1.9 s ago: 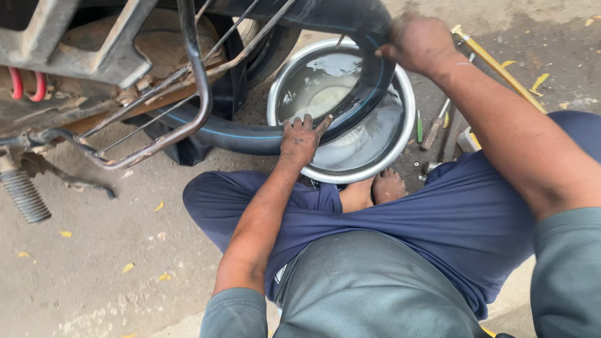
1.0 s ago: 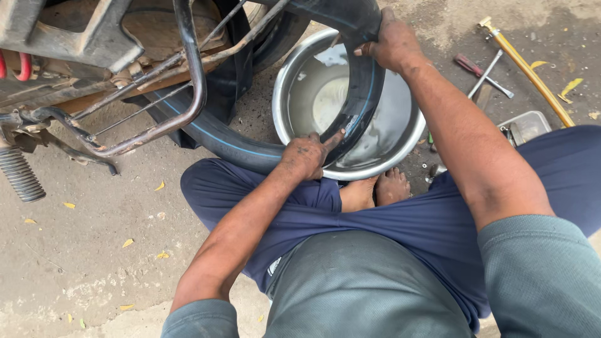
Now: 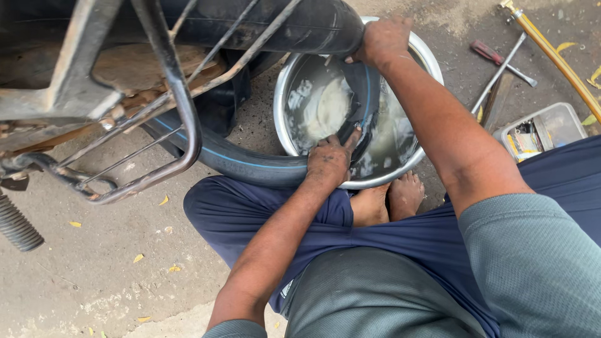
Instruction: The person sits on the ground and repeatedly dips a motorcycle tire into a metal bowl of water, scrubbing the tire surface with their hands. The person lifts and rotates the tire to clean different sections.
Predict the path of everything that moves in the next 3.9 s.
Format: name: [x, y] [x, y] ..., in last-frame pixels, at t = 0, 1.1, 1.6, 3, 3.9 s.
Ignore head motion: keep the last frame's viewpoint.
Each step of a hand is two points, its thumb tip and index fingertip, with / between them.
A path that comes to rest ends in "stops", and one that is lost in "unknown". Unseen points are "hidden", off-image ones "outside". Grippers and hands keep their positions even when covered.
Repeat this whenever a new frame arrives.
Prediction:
right hand: [346, 64]/[371, 42] [340, 66]/[367, 40] [345, 72]/[348, 52] [348, 72]/[371, 52] [348, 72]/[372, 55]

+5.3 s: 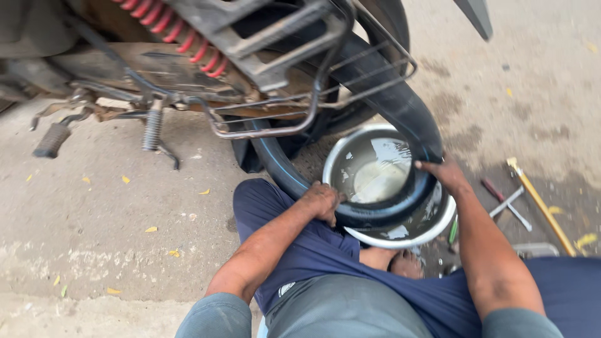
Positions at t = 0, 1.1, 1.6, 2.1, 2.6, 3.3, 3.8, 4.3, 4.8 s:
black rubber inner tube with blue stripe: [390, 212] [416, 173] [412, 174] [412, 172] [415, 172] [418, 171] [420, 171] [417, 170] [404, 184]
left hand: [332, 227]/[345, 199] [363, 176]/[353, 159] [359, 179]/[346, 165] [352, 172]/[344, 158] [352, 171]/[344, 158] [352, 172]/[344, 159] [353, 174]/[343, 160] [353, 174]/[344, 158] [320, 138]/[274, 142]
right hand: [412, 161]/[426, 146] [466, 130]/[470, 121] [458, 139]/[458, 134] [452, 148]/[457, 138] [448, 149]/[458, 142] [447, 146]/[463, 137] [446, 146]/[472, 130] [444, 145]/[477, 123] [450, 144]/[481, 125]

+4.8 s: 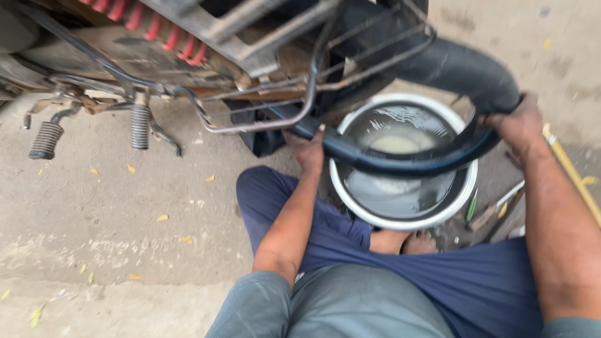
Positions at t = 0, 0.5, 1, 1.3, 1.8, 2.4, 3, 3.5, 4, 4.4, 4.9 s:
black rubber inner tube with blue stripe: [423, 164] [418, 208] [416, 202] [400, 197] [407, 184] [404, 188] [408, 183] [403, 205] [442, 178] [470, 174] [436, 176]
left hand: [328, 119]/[279, 126] [302, 133]/[276, 137] [271, 83]/[249, 76] [272, 76]/[259, 67] [293, 100]/[286, 78] [272, 78]/[264, 66] [298, 101]/[286, 92] [276, 94]/[254, 99] [262, 107]/[260, 112] [227, 117]/[225, 121] [266, 89]/[263, 82]
right hand: [476, 117]/[514, 92] [473, 153]/[483, 135] [423, 106]/[453, 64] [381, 87]/[398, 70] [386, 75]/[422, 29] [393, 111]/[413, 97] [408, 71]/[455, 26] [408, 97]/[447, 70] [290, 177]/[315, 144] [308, 173]/[324, 159] [317, 186]/[331, 163]

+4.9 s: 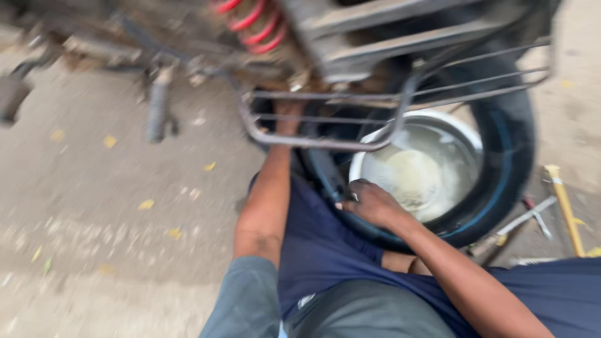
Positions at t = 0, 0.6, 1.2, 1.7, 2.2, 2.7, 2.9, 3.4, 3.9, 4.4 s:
black rubber inner tube with blue stripe: [474, 216] [424, 232] [430, 229] [423, 201] [435, 182] [430, 180] [429, 176] [424, 172] stops
left hand: [298, 83]/[291, 73] [308, 64]/[293, 54] [316, 102]/[301, 89] [341, 148]/[321, 141] [375, 182]/[398, 174] [390, 172]/[404, 172] [385, 173]/[398, 171] [384, 172]/[391, 170] [378, 175]/[390, 170] [380, 174]/[390, 171]
right hand: [340, 202]/[355, 178] [441, 134]/[481, 100] [454, 113]/[508, 71] [487, 222]/[486, 187] [479, 176]/[477, 162] [469, 174]/[468, 163] [464, 173]/[465, 161] [456, 170]/[458, 159] stops

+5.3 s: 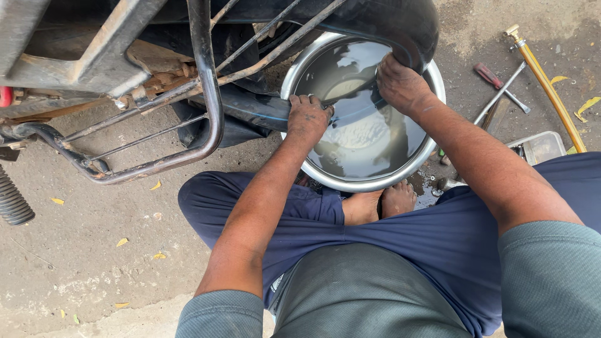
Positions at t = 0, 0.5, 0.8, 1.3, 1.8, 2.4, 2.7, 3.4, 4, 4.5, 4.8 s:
black rubber inner tube with blue stripe: [357, 100] [357, 100] [361, 103] [362, 135] [350, 180] [369, 173] [360, 142] [394, 117] [350, 79] [385, 103] [344, 177]
left hand: [311, 128]/[330, 111] [314, 123]/[332, 111] [316, 118]/[332, 109] [243, 97]/[225, 91] [222, 92]/[209, 94] [160, 44]/[156, 38] [175, 43]/[152, 34] [179, 53]/[152, 58] [158, 36]/[146, 24] [179, 61]/[176, 54] [221, 89]/[221, 89]
right hand: [395, 86]/[388, 71] [395, 85]/[387, 69] [392, 90]/[391, 74] [414, 124]/[413, 114] [388, 184]/[383, 158] [355, 69]/[377, 26] [340, 30]/outside [376, 46]/outside [342, 26]/[349, 7] [341, 8]/outside [351, 161]/[334, 124]

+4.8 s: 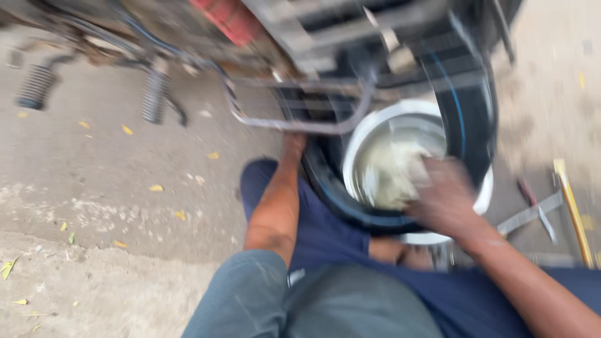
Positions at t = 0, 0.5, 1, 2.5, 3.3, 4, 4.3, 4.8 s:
black rubber inner tube with blue stripe: [385, 222] [397, 184] [411, 175] [404, 166] [407, 176] [392, 192] [368, 206] [417, 217]
left hand: [311, 109]/[308, 109] [344, 158]/[327, 150] [374, 174]/[397, 179] [384, 174]/[385, 173] [370, 174]/[392, 170] [327, 136]/[331, 129] [314, 122]/[315, 124] [288, 64]/[261, 49]
right hand: [404, 208]/[407, 170] [441, 204]/[448, 172] [441, 189]/[441, 151] [425, 163]/[426, 147] [431, 180]/[433, 158] [424, 222]/[437, 204] [408, 234]/[419, 211] [486, 136]/[525, 107]

